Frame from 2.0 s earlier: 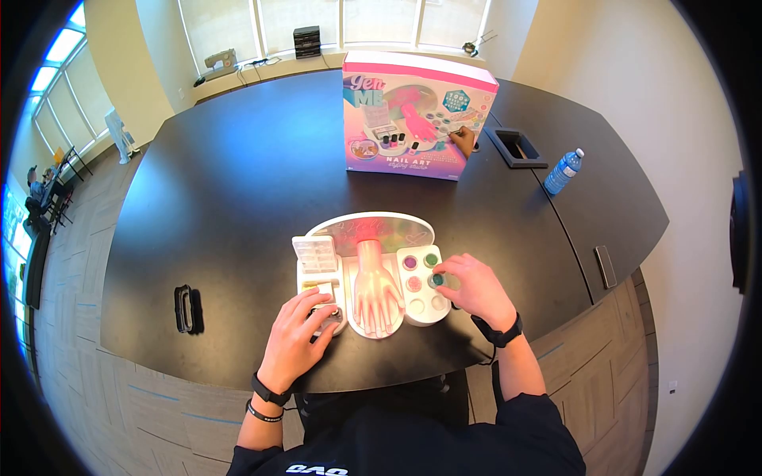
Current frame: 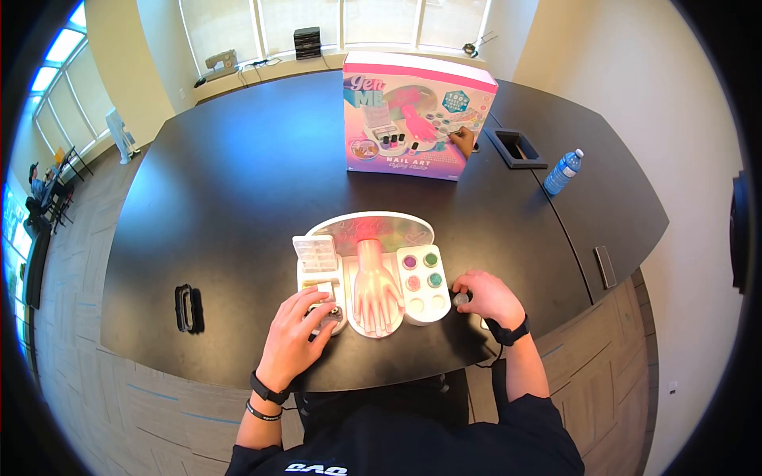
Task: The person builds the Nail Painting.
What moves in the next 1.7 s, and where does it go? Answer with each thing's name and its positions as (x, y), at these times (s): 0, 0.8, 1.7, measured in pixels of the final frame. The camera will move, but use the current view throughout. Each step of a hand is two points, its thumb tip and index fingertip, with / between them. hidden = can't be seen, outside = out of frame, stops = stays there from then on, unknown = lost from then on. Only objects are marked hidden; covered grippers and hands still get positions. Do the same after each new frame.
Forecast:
small silver glitter pot: (461, 300) (440, 291) (419, 303)
right hand: (459, 308)/(457, 289) (438, 296)/(442, 282) (419, 312)/(415, 295)

